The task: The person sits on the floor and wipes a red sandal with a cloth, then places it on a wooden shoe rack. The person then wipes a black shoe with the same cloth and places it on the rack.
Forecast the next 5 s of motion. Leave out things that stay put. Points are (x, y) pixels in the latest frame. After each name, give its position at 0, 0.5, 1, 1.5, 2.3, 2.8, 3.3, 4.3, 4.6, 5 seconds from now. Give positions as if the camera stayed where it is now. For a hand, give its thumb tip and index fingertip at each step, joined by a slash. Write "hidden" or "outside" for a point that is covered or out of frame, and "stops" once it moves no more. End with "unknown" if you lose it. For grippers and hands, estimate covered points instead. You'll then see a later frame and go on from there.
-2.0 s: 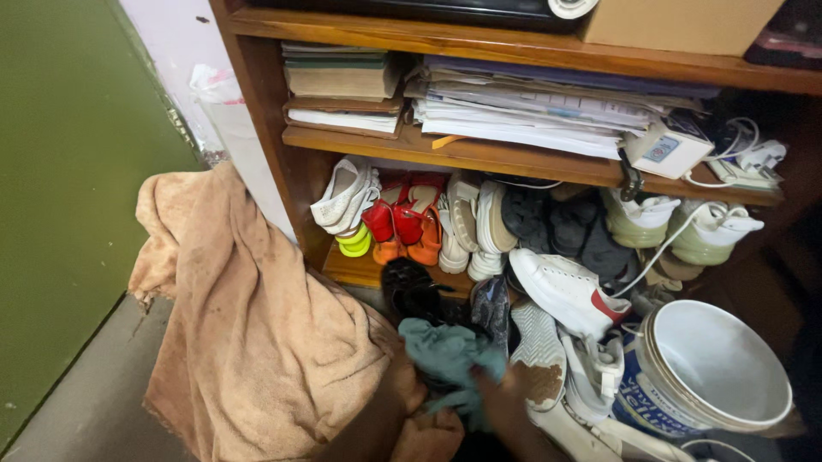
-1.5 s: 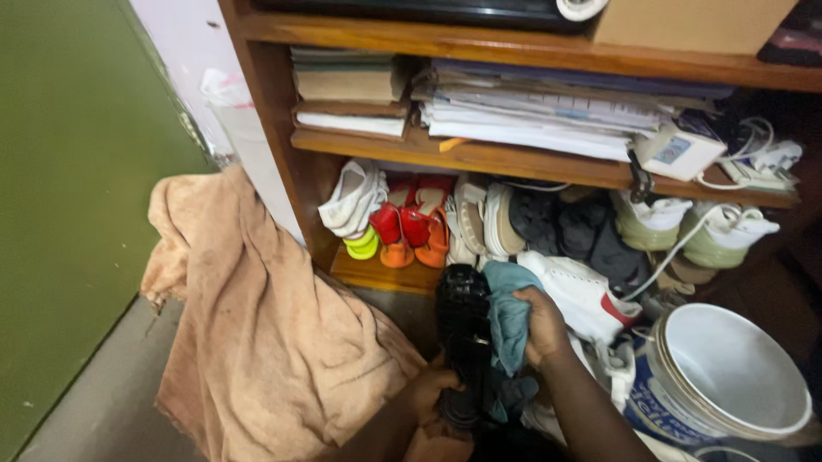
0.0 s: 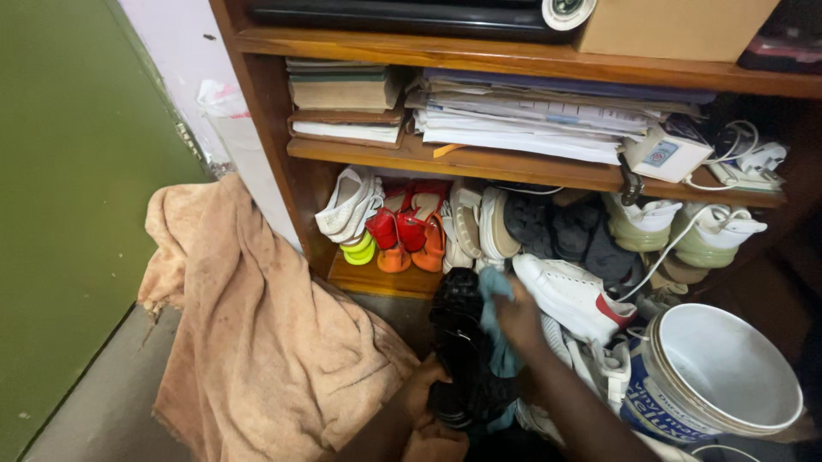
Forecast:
black buckled shoe: (459, 346) (478, 357) (460, 354) (454, 336) (423, 328) (417, 319) (428, 327) (417, 326) (439, 335) (465, 364)
teal cloth: (498, 321) (523, 324) (502, 318) (514, 379) (473, 356) (472, 362) (498, 394) (497, 370) (531, 314) (442, 281)
left hand: (450, 378)/(464, 353) (449, 380)/(464, 374) (445, 366)/(455, 366) (448, 352)/(459, 345) (414, 327)/(437, 321) (438, 338)/(440, 323) (451, 357)/(446, 334) (433, 342)/(434, 328) (445, 350)/(455, 348) (465, 370)/(460, 342)
right hand: (493, 292)/(493, 278) (508, 277)/(489, 280) (502, 313)/(502, 295) (515, 349)/(506, 337) (479, 383)/(477, 379) (456, 385)/(482, 323) (501, 379)/(491, 337) (503, 351)/(505, 338) (572, 288)/(566, 277) (431, 325)/(430, 279)

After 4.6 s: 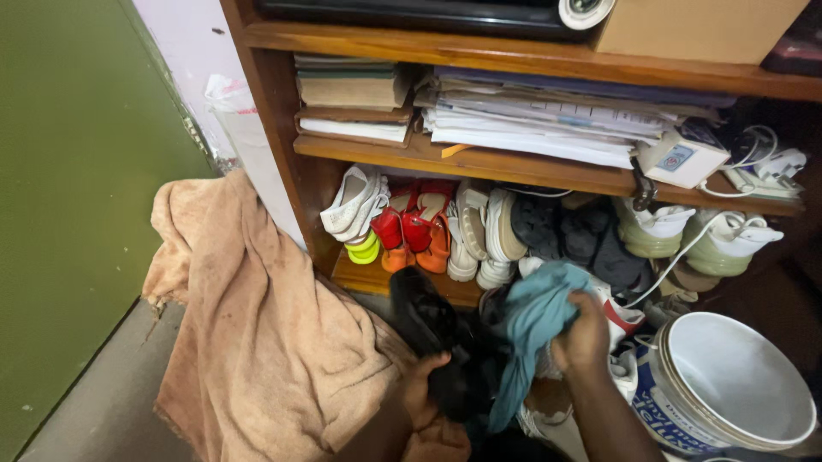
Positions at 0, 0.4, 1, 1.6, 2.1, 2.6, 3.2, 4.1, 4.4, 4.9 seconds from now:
black buckled shoe: (439, 340) (466, 370) (478, 358) (480, 316) (435, 299) (481, 331) (446, 318) (440, 305) (452, 295) (440, 210)
teal cloth: (533, 321) (444, 286) (503, 330) (527, 317) (472, 351) (526, 319) (488, 378) (487, 390) stops
left hand: (446, 355)/(456, 353) (466, 376)/(461, 347) (469, 388)/(478, 359) (469, 368)/(454, 344) (430, 341)/(448, 347) (464, 367)/(474, 376) (425, 351)/(440, 345) (446, 340)/(412, 341) (448, 344)/(429, 333) (429, 337)/(430, 333)
right hand: (575, 296)/(569, 284) (431, 329)/(432, 284) (491, 287)/(469, 299) (512, 277)/(514, 264) (474, 370)/(473, 342) (513, 273)/(525, 257) (458, 354)/(456, 346) (449, 335)/(466, 299) (466, 322)/(474, 298) (443, 209)/(452, 204)

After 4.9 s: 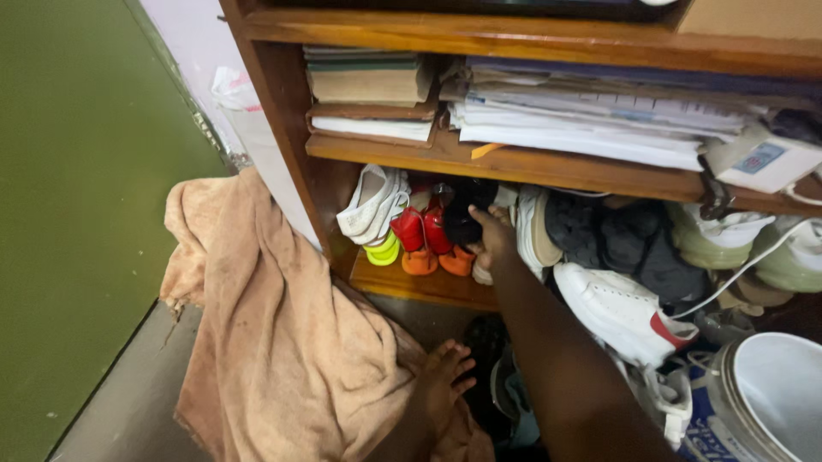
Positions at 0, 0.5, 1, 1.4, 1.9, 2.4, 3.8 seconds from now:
black buckled shoe: (466, 209) (464, 208) (456, 206) (408, 195) (414, 198) (403, 189) (411, 196)
right hand: (470, 209)/(479, 203) (484, 206)/(488, 209) (463, 202)/(464, 207) (412, 189)/(426, 193) (424, 200)/(421, 206) (403, 189)/(415, 200) (479, 277)/(483, 264)

